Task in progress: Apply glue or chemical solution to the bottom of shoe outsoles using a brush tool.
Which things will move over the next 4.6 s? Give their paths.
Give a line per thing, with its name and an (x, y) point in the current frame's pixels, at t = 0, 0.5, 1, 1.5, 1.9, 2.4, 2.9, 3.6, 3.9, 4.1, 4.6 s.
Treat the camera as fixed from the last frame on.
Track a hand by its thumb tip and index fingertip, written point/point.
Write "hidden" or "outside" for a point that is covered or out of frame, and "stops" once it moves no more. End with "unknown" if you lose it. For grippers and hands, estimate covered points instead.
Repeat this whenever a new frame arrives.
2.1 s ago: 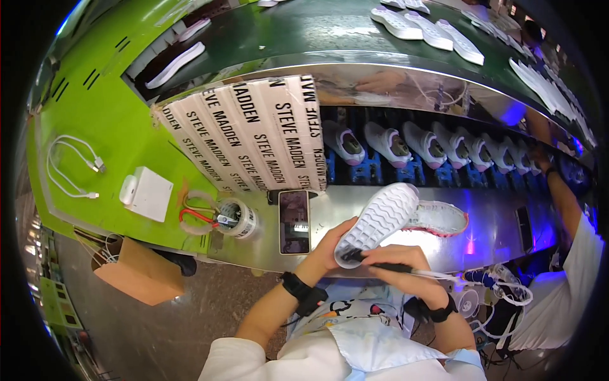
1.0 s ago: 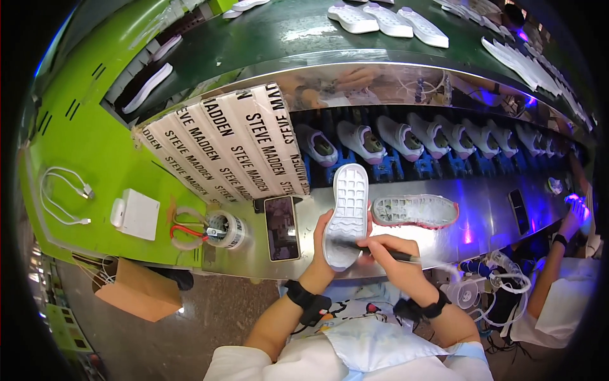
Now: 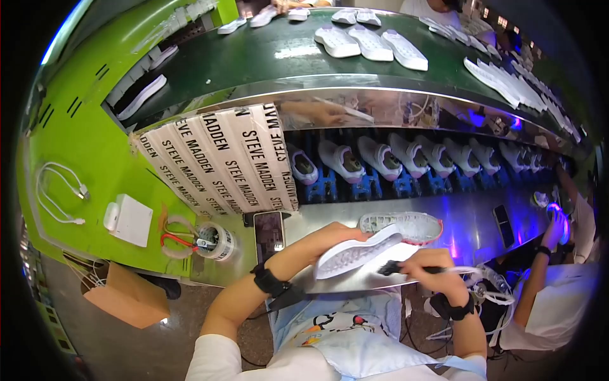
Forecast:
black glue brush with tube: (416, 269) (425, 246) (448, 245) (450, 227) (387, 266) (362, 288) (404, 286) (393, 282) (390, 283) (396, 289) (434, 286)
white shoe outsole: (360, 252) (145, 95) stops
white shoe outsole: (337, 42) (337, 42) (337, 42) (333, 65) (363, 255) (350, 228) (361, 272) (357, 236) (370, 234) (390, 248) (386, 270)
left hand: (367, 234)/(373, 243) (228, 65)/(246, 60) (323, 30)/(319, 40) (312, 69)/(310, 59) (338, 250)/(364, 248) (328, 232)/(355, 228) (359, 238)/(375, 253) (340, 232)/(370, 223) (351, 228)/(381, 231) (376, 239)/(395, 249) (393, 254)/(398, 259)
right hand: (413, 264)/(407, 266) (452, 237)/(430, 243) (440, 246)/(445, 230) (459, 241)/(458, 224) (378, 270)/(379, 260) (358, 289)/(352, 279) (399, 290)/(391, 283) (375, 276)/(367, 272) (384, 278)/(376, 284) (390, 289)/(383, 289) (425, 287)/(422, 290)

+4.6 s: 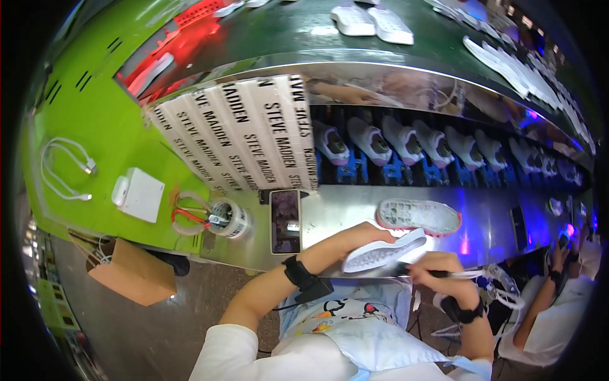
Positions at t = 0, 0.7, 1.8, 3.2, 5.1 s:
black glue brush with tube: (430, 272) (439, 271) (469, 242) (435, 270) (492, 246)
white shoe outsole: (384, 251) (399, 221) (150, 61) stops
white shoe outsole: (353, 20) (353, 20) (347, 40) (387, 256) (258, 25)
left hand: (392, 237)/(397, 242) (379, 215)/(408, 215) (330, 50)/(330, 45) (374, 219)/(394, 237) (341, 16)/(349, 15)
right hand: (421, 273)/(418, 275) (452, 256)/(435, 273) (467, 251)/(471, 237) (428, 280)/(422, 269) (520, 238)/(496, 246)

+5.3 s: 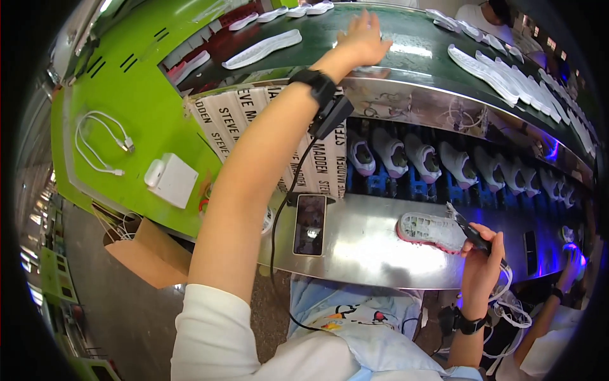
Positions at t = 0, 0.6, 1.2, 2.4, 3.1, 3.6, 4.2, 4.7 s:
black glue brush with tube: (476, 237) (477, 243) (422, 263) (420, 253) (427, 282) (470, 276) (492, 250) (499, 264)
white shoe outsole: (362, 42) (364, 38) (394, 242) (399, 238) (422, 232) (424, 250) (279, 39) (279, 39)
white shoe outsole: (481, 73) (481, 73) (481, 73) (481, 73) (481, 73) (481, 73) (477, 70) (440, 115)
left hand: (395, 41)/(376, 22) (351, 23)/(346, 21) (373, 234)/(397, 239) (387, 235)/(412, 234) (408, 217)/(430, 229) (429, 241)/(432, 252) (461, 50)/(456, 60) (428, 101)/(432, 93)
right hand: (502, 238)/(484, 237) (478, 253)/(481, 238) (409, 266)/(410, 255) (413, 256)/(414, 245) (416, 280)/(410, 282) (463, 274)/(460, 278) (504, 259)/(501, 249) (496, 273)/(501, 258)

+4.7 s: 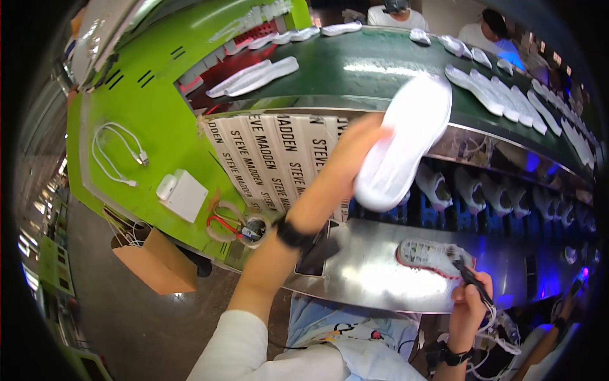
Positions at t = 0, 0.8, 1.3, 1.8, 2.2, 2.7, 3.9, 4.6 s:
black glue brush with tube: (472, 281) (381, 308) (424, 308) (418, 282) (394, 295) (422, 295) (489, 268) (491, 276)
white shoe outsole: (403, 143) (384, 252) (391, 283) (383, 259) (382, 249) (416, 263) (400, 238) (263, 66)
white shoe outsole: (473, 90) (473, 90) (473, 90) (473, 90) (473, 90) (473, 90) (473, 90) (446, 73)
left hand: (390, 132)/(398, 122) (364, 243)/(388, 248) (398, 253)/(405, 263) (371, 251)/(396, 244) (368, 237)/(399, 236) (407, 252)/(422, 263) (393, 208)/(428, 213) (441, 69)/(430, 72)
right hand: (469, 289)/(474, 275) (376, 310)/(369, 300) (408, 323)/(402, 316) (395, 283)/(396, 273) (388, 293)/(379, 293) (410, 297)/(406, 294) (513, 272)/(487, 272) (487, 282)/(493, 265)

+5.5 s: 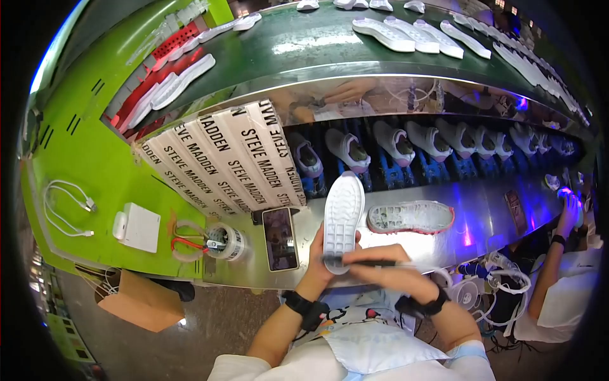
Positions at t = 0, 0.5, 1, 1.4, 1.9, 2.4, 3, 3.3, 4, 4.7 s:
black glue brush with tube: (369, 262) (391, 275) (379, 257) (387, 261) (410, 268) (450, 242) (474, 220) (418, 253) (380, 271) (418, 228)
white shoe outsole: (343, 222) (369, 264) (360, 235) (356, 220) (390, 237) (358, 157) (178, 72) stops
white shoe outsole: (383, 34) (383, 34) (383, 34) (383, 34) (383, 34) (383, 34) (356, 22) (355, 202) (368, 222) (370, 231)
left hand: (322, 223)/(346, 218) (376, 241)/(382, 255) (340, 232)/(365, 222) (340, 214)/(371, 213) (374, 228)/(387, 229) (337, 142)/(368, 144) (352, 30)/(335, 28) (332, 206)/(350, 191) (341, 216)/(367, 215) (356, 226)/(382, 219)
right hand: (357, 270)/(349, 259) (388, 284)/(376, 277) (368, 265)/(364, 252) (373, 270)/(365, 270) (398, 277)/(391, 275) (477, 231)/(457, 242) (472, 228)/(474, 209) (419, 252)/(414, 241) (375, 279)/(363, 268) (400, 243)/(397, 230)

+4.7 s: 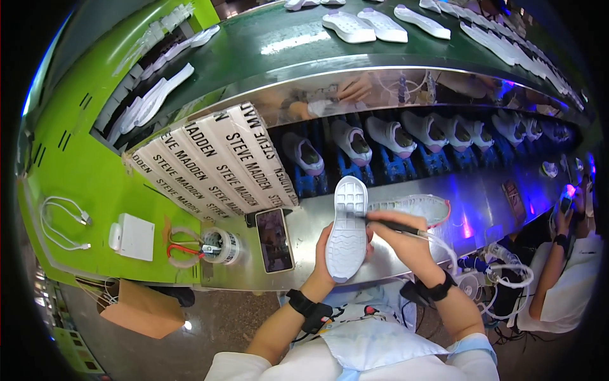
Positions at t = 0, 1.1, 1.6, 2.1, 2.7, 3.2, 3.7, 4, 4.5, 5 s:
black glue brush with tube: (390, 224) (398, 250) (452, 212) (460, 214) (381, 245) (380, 273) (397, 247) (391, 245) (405, 260) (447, 250)
white shoe outsole: (347, 229) (382, 231) (219, 77) (175, 83) stops
white shoe outsole: (348, 27) (348, 27) (348, 27) (328, 23) (346, 235) (379, 239) (369, 218) (360, 219) (385, 216) (394, 234)
left hand: (333, 225)/(359, 216) (361, 227)/(375, 222) (251, 82)/(284, 68) (326, 29)/(313, 29) (327, 235)/(351, 232) (364, 226)/(378, 231) (346, 217)/(373, 208) (342, 219)/(369, 209) (360, 203)/(389, 207) (392, 213)/(401, 224)
right hand: (372, 240)/(369, 227) (389, 262)/(382, 263) (485, 206)/(460, 212) (460, 223)/(460, 203) (365, 251)/(363, 237) (375, 282)/(363, 275) (394, 253)/(387, 242) (373, 256)/(367, 245) (393, 265)/(386, 266) (436, 247)/(431, 251)

